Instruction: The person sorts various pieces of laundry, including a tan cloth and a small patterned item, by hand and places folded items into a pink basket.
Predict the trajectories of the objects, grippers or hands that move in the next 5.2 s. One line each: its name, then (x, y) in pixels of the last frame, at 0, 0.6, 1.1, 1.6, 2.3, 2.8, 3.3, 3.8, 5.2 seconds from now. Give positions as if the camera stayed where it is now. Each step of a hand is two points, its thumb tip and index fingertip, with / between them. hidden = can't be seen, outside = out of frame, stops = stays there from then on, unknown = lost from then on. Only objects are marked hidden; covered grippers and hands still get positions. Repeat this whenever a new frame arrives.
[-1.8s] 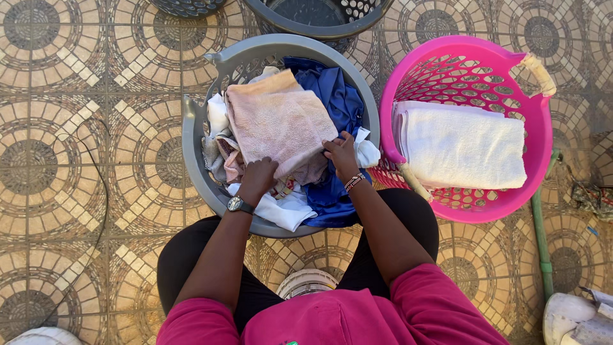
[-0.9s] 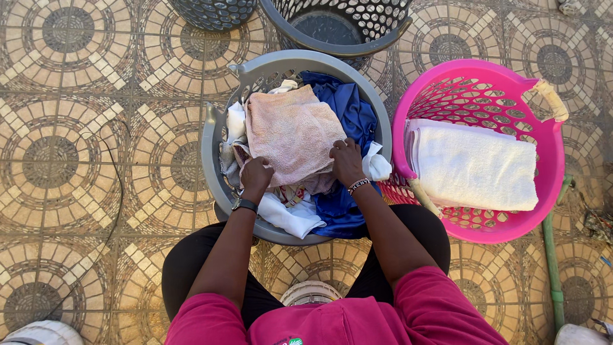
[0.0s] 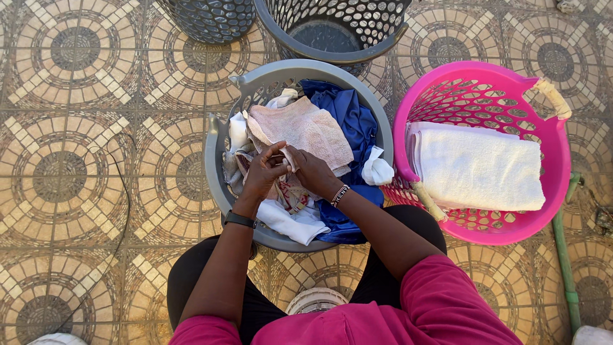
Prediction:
peach hand towel: (305, 132) (313, 137) (324, 130) (303, 125) (297, 111) (292, 111) (308, 136) (310, 127) (271, 144)
left hand: (291, 169)/(284, 144) (301, 169)/(300, 143) (244, 130)/(234, 121) (218, 115)/(216, 105) (302, 119)/(299, 117) (294, 117)/(303, 106) (286, 143)/(281, 131) (276, 133)/(283, 131) (257, 120)/(258, 116)
right hand: (295, 168)/(287, 145) (311, 153)/(307, 155) (393, 98)/(389, 105) (393, 91)/(390, 97) (314, 122)/(308, 118) (301, 132)/(304, 116) (340, 116)/(335, 116) (352, 107)/(343, 105) (298, 151)/(306, 140)

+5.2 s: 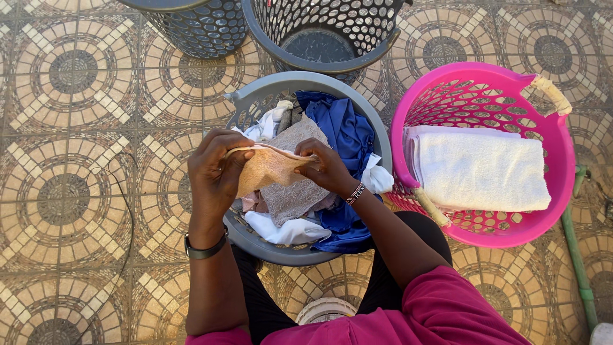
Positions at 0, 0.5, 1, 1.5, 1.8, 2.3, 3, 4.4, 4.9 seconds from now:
peach hand towel: (268, 165) (256, 176) (260, 168) (286, 165) (293, 168) (272, 167) (294, 166) (291, 162) (299, 161)
left hand: (251, 146)/(252, 142) (241, 163)/(244, 162) (208, 141)/(205, 143) (262, 153)/(266, 160) (261, 171)/(269, 181) (214, 158)/(214, 163) (243, 161)/(238, 146) (261, 171)/(244, 166) (266, 170)/(256, 157)
right hand: (296, 168)/(304, 156) (289, 177)/(284, 165) (322, 151)/(330, 150) (324, 177)/(324, 172) (321, 166)/(320, 161) (331, 151)/(332, 149) (343, 141)/(346, 121) (336, 153)/(339, 148) (326, 158)/(329, 140)

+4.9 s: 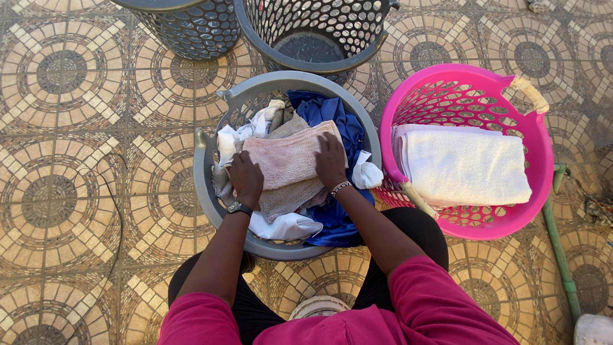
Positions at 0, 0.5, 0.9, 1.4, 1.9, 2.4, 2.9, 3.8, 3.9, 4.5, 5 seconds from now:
peach hand towel: (289, 157) (287, 154) (288, 158) (294, 157) (291, 157) (293, 157) (290, 155) (477, 159) (481, 159) (463, 162) (470, 165)
tan frayed washcloth: (287, 196) (287, 196) (287, 196) (287, 196) (287, 196) (287, 196) (287, 196) (287, 196) (287, 196) (287, 196) (296, 162)
left hand: (257, 166)/(246, 154) (276, 172)/(261, 154) (256, 172)/(243, 158) (262, 171)/(238, 171) (252, 163)/(243, 162) (269, 171)/(247, 169) (268, 170)/(246, 162) (431, 146)/(427, 131) (444, 146)/(440, 130) (427, 181)/(421, 149) (275, 185)/(267, 172)
right hand: (315, 154)/(318, 136) (300, 160)/(303, 143) (326, 148)/(328, 133) (332, 155)/(344, 143) (334, 145)/(339, 135) (328, 152)/(338, 142) (322, 142)/(324, 135) (545, 158)/(549, 151) (545, 164)/(550, 158) (465, 167)/(482, 154) (391, 158)/(394, 142)

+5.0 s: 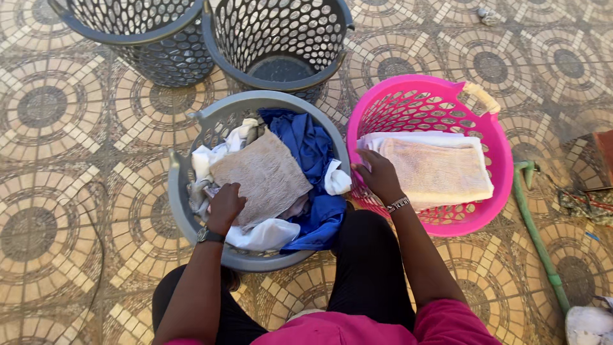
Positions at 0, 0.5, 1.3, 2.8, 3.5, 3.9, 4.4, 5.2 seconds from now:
tan frayed washcloth: (263, 175) (257, 179) (256, 173) (247, 164) (240, 152) (254, 146) (246, 141) (244, 132)
left hand: (246, 199)/(239, 187) (248, 214)/(229, 202) (255, 201)/(254, 195) (242, 164)/(236, 169) (222, 152)/(219, 140) (206, 149)/(206, 151) (206, 147)/(201, 141) (237, 149)/(236, 136)
right hand: (352, 164)/(354, 150) (302, 184)/(311, 168) (262, 186)/(264, 172) (341, 101)/(345, 74) (246, 144)/(247, 134) (290, 117)/(291, 115) (294, 110)/(300, 106) (243, 149)/(245, 144)

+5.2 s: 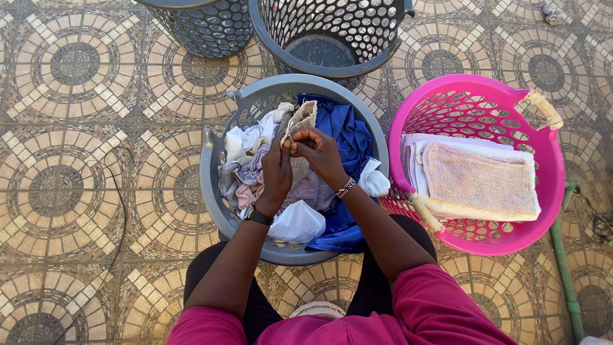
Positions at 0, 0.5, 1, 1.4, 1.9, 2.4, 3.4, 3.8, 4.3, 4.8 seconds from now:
tan frayed washcloth: (300, 127) (303, 126) (305, 167) (324, 144) (312, 136) (317, 134) (325, 139) (321, 139) (327, 153) (340, 189)
left hand: (285, 143)/(285, 128) (299, 149)/(294, 129) (306, 166)/(303, 145) (283, 172)/(283, 161) (257, 133)/(250, 130) (260, 138)/(254, 119) (284, 163)/(272, 154) (268, 142)/(261, 145) (286, 157)/(280, 153) (296, 164)/(294, 162)
right hand: (291, 143)/(293, 138) (302, 134)/(294, 132) (307, 142)/(309, 138) (361, 106)/(363, 107) (367, 102)/(370, 110) (373, 100)/(375, 106) (373, 102)/(378, 105) (368, 104)/(374, 107) (354, 125)/(360, 126) (367, 183)/(359, 184)

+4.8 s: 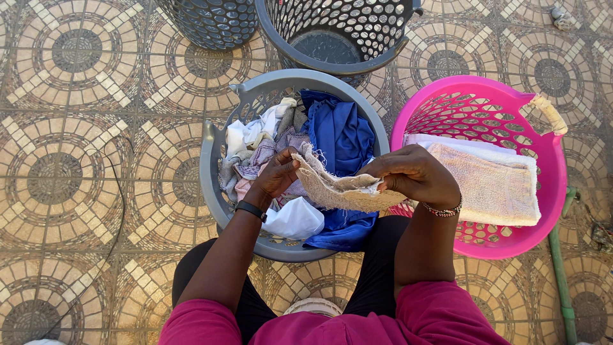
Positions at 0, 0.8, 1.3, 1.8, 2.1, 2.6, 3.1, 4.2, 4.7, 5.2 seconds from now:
tan frayed washcloth: (343, 188) (319, 133) (425, 172) (493, 181) (488, 184) (494, 184) (489, 186) (483, 183) stops
mauve textured cloth: (297, 187) (297, 187) (297, 187) (297, 187) (297, 187) (297, 187) (297, 187) (297, 187) (309, 168) (307, 162)
left hand: (299, 160)/(297, 158) (257, 129)/(252, 123) (347, 151)/(341, 146) (447, 151)/(427, 144) (448, 187)/(429, 148) (450, 188)/(442, 151) (459, 219)/(457, 172) (283, 185)/(282, 184) (298, 180)/(293, 171) (288, 140)/(284, 144)
right hand: (372, 183)/(364, 184) (372, 104)/(378, 109) (481, 151)/(484, 155) (536, 177)/(540, 181) (523, 185)/(527, 186) (519, 188)/(540, 182) (475, 192)/(504, 175) outside unknown

